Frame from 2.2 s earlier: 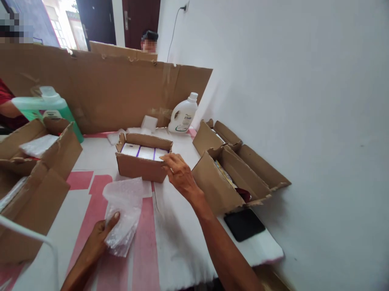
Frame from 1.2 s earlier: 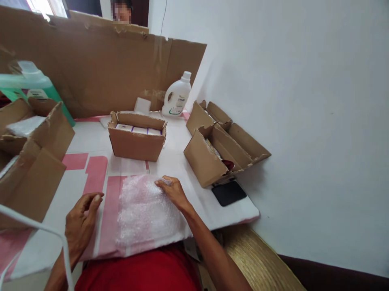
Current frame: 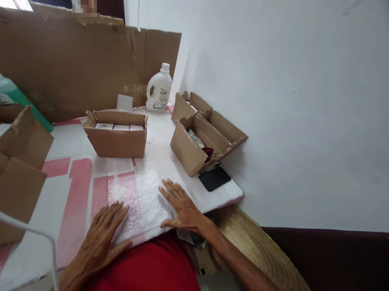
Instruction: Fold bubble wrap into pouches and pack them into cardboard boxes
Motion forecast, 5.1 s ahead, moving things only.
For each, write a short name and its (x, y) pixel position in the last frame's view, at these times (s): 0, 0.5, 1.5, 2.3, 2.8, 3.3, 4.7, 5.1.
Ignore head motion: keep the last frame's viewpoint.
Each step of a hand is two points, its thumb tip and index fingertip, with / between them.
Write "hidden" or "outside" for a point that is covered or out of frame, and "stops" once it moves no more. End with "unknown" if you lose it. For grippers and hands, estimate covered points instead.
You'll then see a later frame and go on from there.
small bubble wrap sheet: (137, 205) (139, 211) (136, 201) (138, 197) (135, 198) (144, 202) (151, 200) (153, 198)
left hand: (127, 235)/(128, 209) (113, 238)/(122, 226) (117, 206)/(115, 206) (134, 229)/(138, 210) (122, 220)/(128, 210) (137, 225)/(143, 225) (143, 210)/(143, 205) (144, 205)/(141, 195)
right hand: (160, 226)/(158, 189) (165, 231)/(161, 204) (166, 197)/(165, 191) (167, 199)/(165, 189) (148, 206)/(151, 189) (146, 227)/(146, 204) (166, 209)/(165, 219) (165, 200)/(164, 210)

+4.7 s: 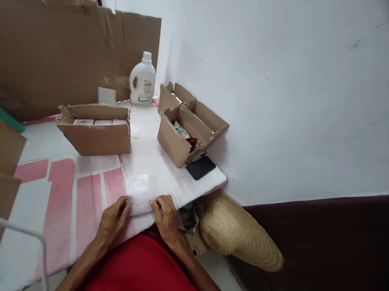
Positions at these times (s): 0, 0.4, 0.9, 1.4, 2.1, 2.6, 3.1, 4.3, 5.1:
small bubble wrap sheet: (140, 195) (142, 193) (141, 197) (145, 195) (128, 116) (98, 131) (102, 123) (3, 130) (3, 130)
cardboard box of white and purple cartons: (97, 131) (97, 131) (97, 131) (97, 131) (94, 131) (96, 133) (98, 128) (107, 141) (13, 140)
left hand: (131, 205)/(131, 201) (131, 200)/(128, 191) (132, 193)/(129, 184) (141, 209)/(146, 193) (93, 141)/(77, 119) (85, 147)/(83, 135) (85, 126)/(84, 118) unknown
right hand: (155, 202)/(154, 211) (153, 193)/(153, 203) (151, 188)/(152, 195) (146, 201)/(148, 187) (135, 120)/(131, 120) (97, 140)/(99, 136) (94, 128)/(101, 126) (124, 136)/(124, 127) (32, 99)/(21, 117)

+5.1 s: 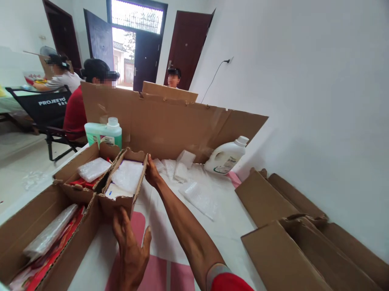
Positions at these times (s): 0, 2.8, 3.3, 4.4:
cardboard box of white and purple cartons: (125, 184) (130, 193) stops
long bubble wrap sheet: (199, 200) outside outside outside
left hand: (146, 226)/(122, 209) outside (211, 286)/(201, 268) outside
right hand: (150, 153)/(133, 160) outside outside/(230, 290) outside

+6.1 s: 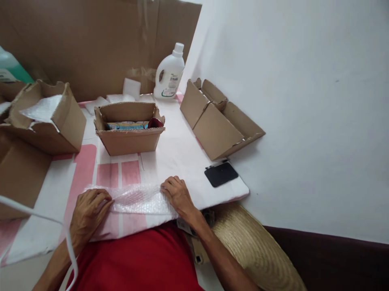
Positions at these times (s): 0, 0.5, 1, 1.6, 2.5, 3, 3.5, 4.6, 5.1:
long bubble wrap sheet: (137, 199) (136, 199) (139, 200) (137, 210) (142, 209) (127, 200) (132, 199) (137, 200) (136, 207)
left hand: (111, 201)/(110, 200) (109, 203)/(109, 202) (123, 194)/(123, 190) (115, 198)/(113, 200) (107, 202)/(122, 199) (110, 220)/(124, 218) (121, 227)/(127, 214) (111, 233)/(109, 204) (85, 232)/(95, 215)
right hand: (161, 188)/(161, 189) (167, 184)/(162, 187) (157, 190)/(155, 185) (160, 192)/(166, 195) (164, 181)/(176, 189) (166, 179)/(167, 182) (159, 165)/(158, 159) (176, 220)/(175, 190) (189, 204)/(181, 198)

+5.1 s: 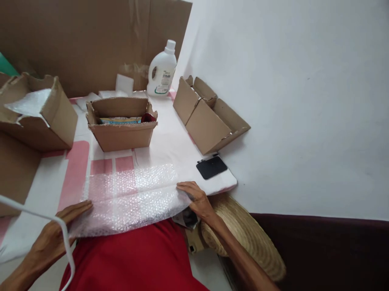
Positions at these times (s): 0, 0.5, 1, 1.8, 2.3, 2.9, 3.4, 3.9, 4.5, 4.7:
long bubble wrap sheet: (131, 200) (129, 186) (128, 185) (127, 186) (126, 186) (132, 184) (132, 184) (150, 179) stops
left hand: (80, 225)/(90, 209) (85, 205)/(83, 202) (86, 202)/(84, 195) (126, 211)/(128, 193) (125, 209)/(129, 191) (93, 202)/(86, 193) (94, 197)/(86, 203) (144, 184)/(141, 186) (147, 187)/(145, 190) (145, 190)/(146, 190)
right hand: (182, 194)/(175, 189) (178, 185)/(178, 189) (175, 178)/(178, 186) (138, 196)/(143, 179) (154, 199)/(168, 175) (122, 219)/(121, 196) (119, 221)/(120, 197) (122, 216)/(123, 195) (137, 213)/(133, 210) (148, 200)/(145, 190)

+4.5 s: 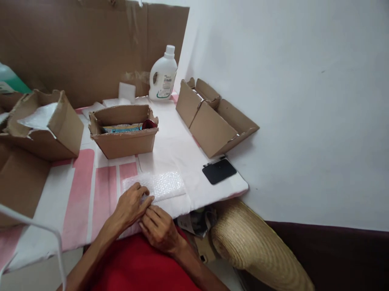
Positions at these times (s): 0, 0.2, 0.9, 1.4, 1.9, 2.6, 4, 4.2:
long bubble wrap sheet: (153, 188) (154, 187) (150, 192) (163, 187) (167, 189) (163, 194) (124, 125) (126, 127)
left hand: (150, 195)/(149, 197) (149, 198)/(150, 198) (132, 199)/(124, 201) (153, 203)/(159, 192) (158, 205)/(168, 193) (151, 192)/(151, 190) (117, 123)/(122, 126) (119, 127)/(122, 131)
right hand: (141, 223)/(137, 219) (152, 209)/(148, 198) (150, 207)/(148, 202) (164, 200)/(164, 207) (174, 198)/(172, 187) (173, 184)/(174, 181) (131, 127)/(132, 123) (124, 120)/(123, 117)

